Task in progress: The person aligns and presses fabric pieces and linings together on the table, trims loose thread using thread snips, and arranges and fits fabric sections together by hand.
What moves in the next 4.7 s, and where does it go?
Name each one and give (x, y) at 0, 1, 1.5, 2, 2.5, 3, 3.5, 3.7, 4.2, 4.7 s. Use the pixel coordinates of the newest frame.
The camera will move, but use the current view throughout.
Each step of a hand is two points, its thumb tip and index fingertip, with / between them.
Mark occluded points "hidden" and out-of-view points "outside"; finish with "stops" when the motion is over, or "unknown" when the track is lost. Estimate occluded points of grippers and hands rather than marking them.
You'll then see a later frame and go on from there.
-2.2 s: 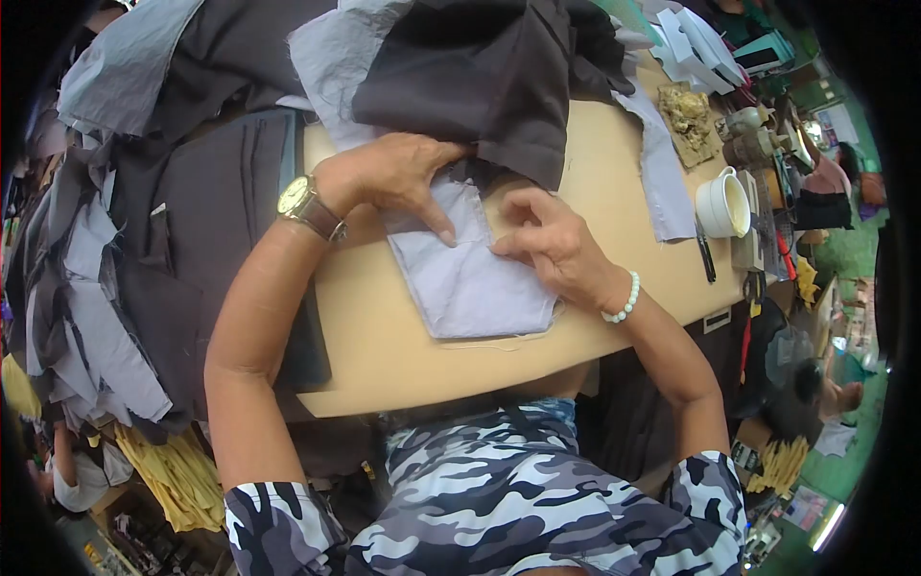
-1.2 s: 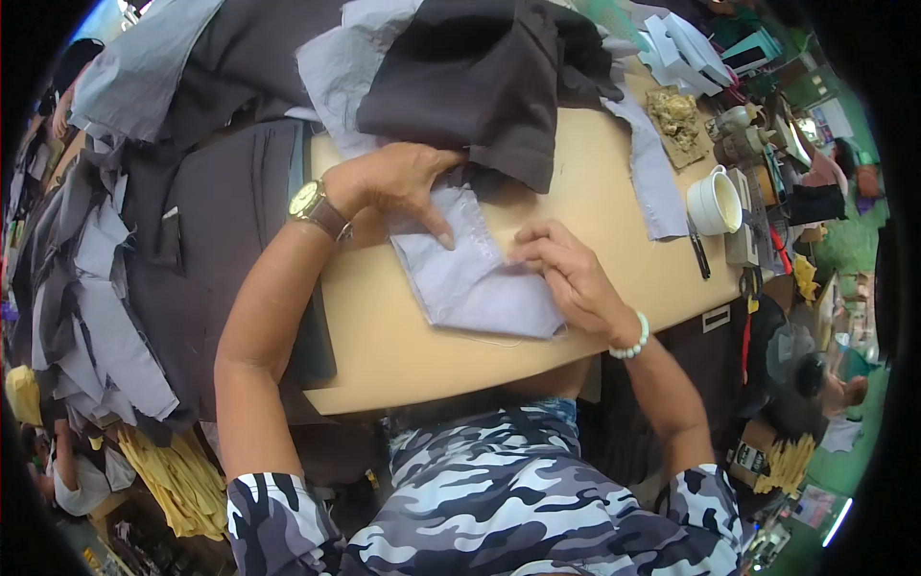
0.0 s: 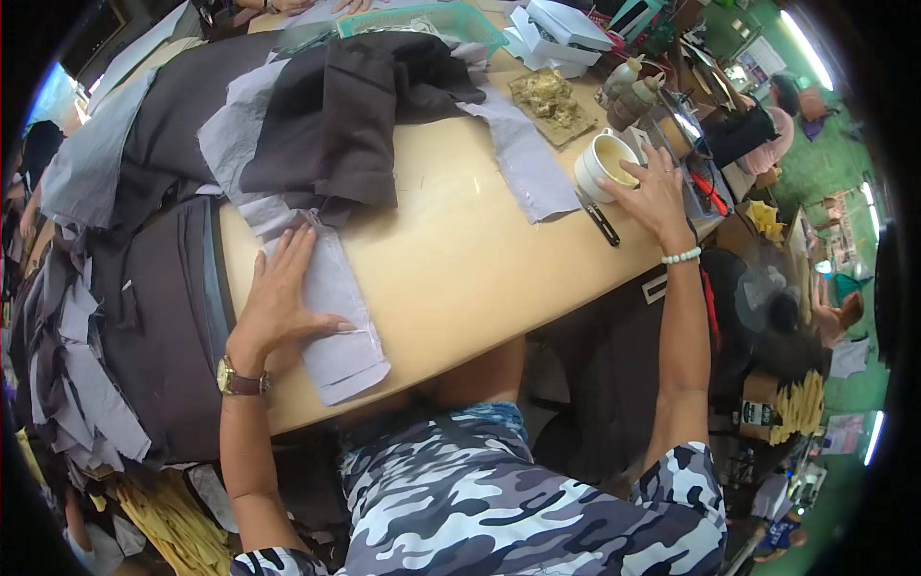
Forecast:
dark garment with lavender lining: (319, 158) (322, 171) (307, 183) (304, 180) (304, 182) (304, 181) (304, 177) (303, 180) stops
black thread snips: (600, 220) (601, 221) (530, 273) (413, 336) (409, 344) (405, 360) (543, 237) (483, 278) (404, 367) (398, 363)
loose white thread: (368, 334) (358, 347) (369, 390) (349, 356) (349, 355) (351, 359) (239, 409) (266, 412) (344, 416) (356, 413)
left hand: (342, 331)/(310, 228) (339, 358)/(327, 355) (364, 432)/(352, 430) (309, 380)/(317, 383) (308, 377)/(315, 381) (319, 383)/(318, 384) (221, 426)/(226, 432) (302, 433)/(301, 439) (337, 458)/(328, 457) (352, 454)/(340, 450)
right hand: (602, 181)/(627, 167) (604, 229)/(616, 186) (541, 284)/(553, 226) (421, 343)/(406, 279) (402, 370)/(395, 285) (397, 380)/(383, 299) (529, 251)/(558, 204) (467, 300)/(480, 244) (398, 390)/(394, 318) (395, 380)/(391, 312)

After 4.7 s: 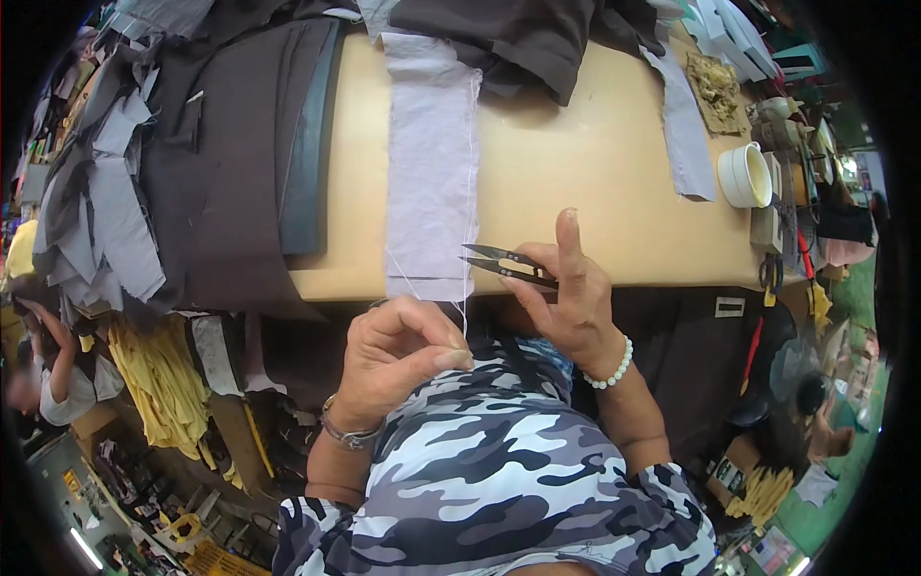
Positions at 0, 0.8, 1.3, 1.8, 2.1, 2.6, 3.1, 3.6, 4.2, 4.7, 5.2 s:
dark garment with lavender lining: (460, 40) (467, 31) (467, 31) (467, 31) (465, 36) (463, 37) (463, 37) (481, 27) (501, 22) (488, 21) (471, 33)
black thread snips: (511, 265) (548, 187) (712, 222) (715, 240) stops
loose white thread: (465, 305) (441, 326) hidden hidden hidden hidden hidden hidden hidden hidden hidden
left hand: (457, 355)/(444, 346) (440, 379)/(431, 374) (312, 397)/(308, 389) (420, 213)/(412, 163) (461, 204)/(459, 88) (439, 198)/(458, 84) (441, 198)/(458, 84) (439, 202)/(457, 83) (432, 204)/(464, 84) (430, 206)/(462, 90) (421, 207)/(464, 88)
right hand: (509, 282)/(563, 204) (551, 199)/(601, 140) (709, 216)/(757, 204) (531, 128)/(496, 101) (523, 142)/(486, 124) (504, 142)/(473, 125) (504, 159)/(480, 133) (501, 194)/(475, 160) (736, 179)/(755, 183) (760, 212)/(755, 189) (507, 156)/(471, 124)

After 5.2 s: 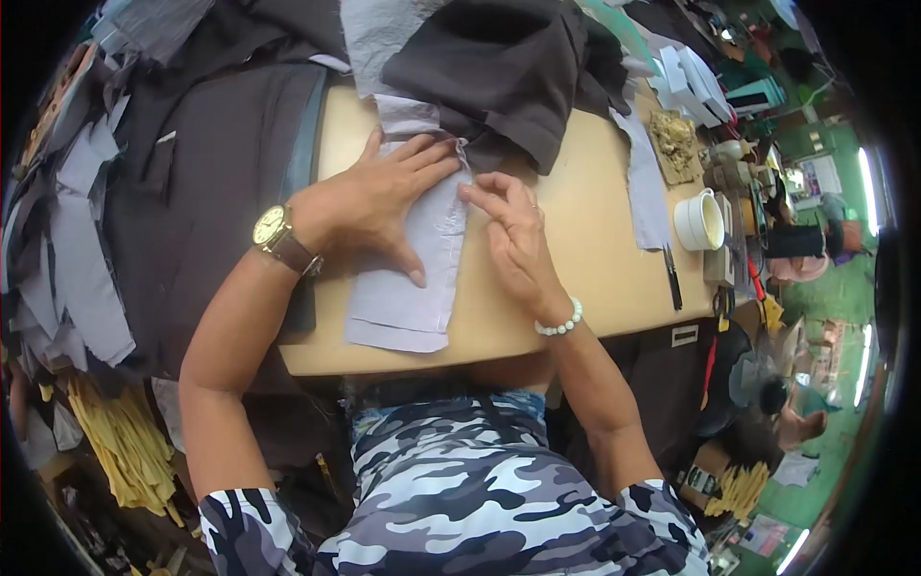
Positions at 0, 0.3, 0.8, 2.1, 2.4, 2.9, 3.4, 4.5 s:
dark garment with lavender lining: (460, 98) (453, 99) (455, 102) (480, 90) (476, 78) (465, 73) (498, 66) outside
left hand: (410, 280)/(453, 158) (403, 277)/(452, 156) (403, 278)/(450, 157) (417, 260)/(453, 159) (421, 199)/(441, 177) (310, 166)/(315, 156) (646, 125)/(629, 109) unknown
right hand: (493, 229)/(461, 196) (482, 280)/(449, 257) (479, 295)/(445, 277) (513, 335)/(493, 309) (664, 273)/(683, 242) (673, 275)/(702, 252) (655, 231)/(690, 209) unknown

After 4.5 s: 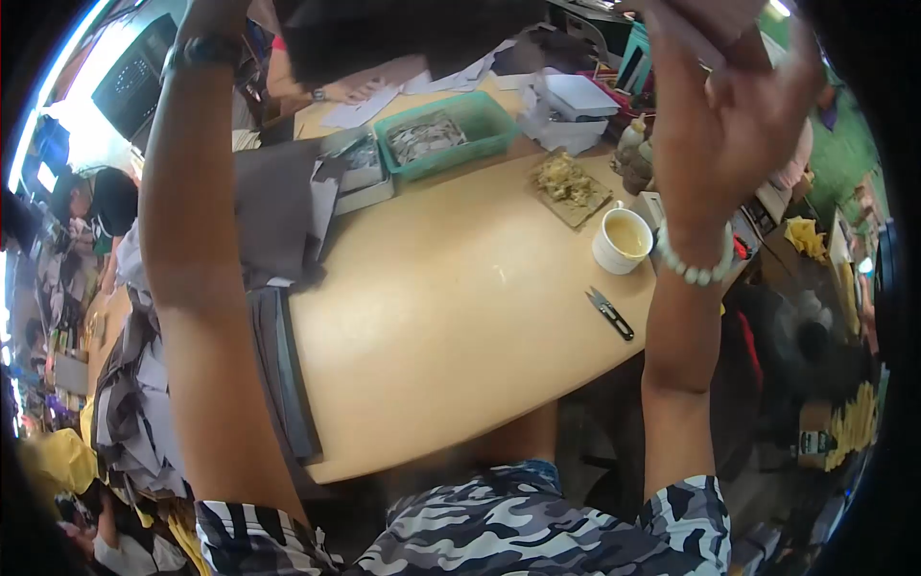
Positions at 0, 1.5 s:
dark garment with lavender lining: (417, 32) (392, 200)
left hand: outside (301, 228)/(289, 221)
right hand: (647, 32)/outside (562, 138)/(540, 93)

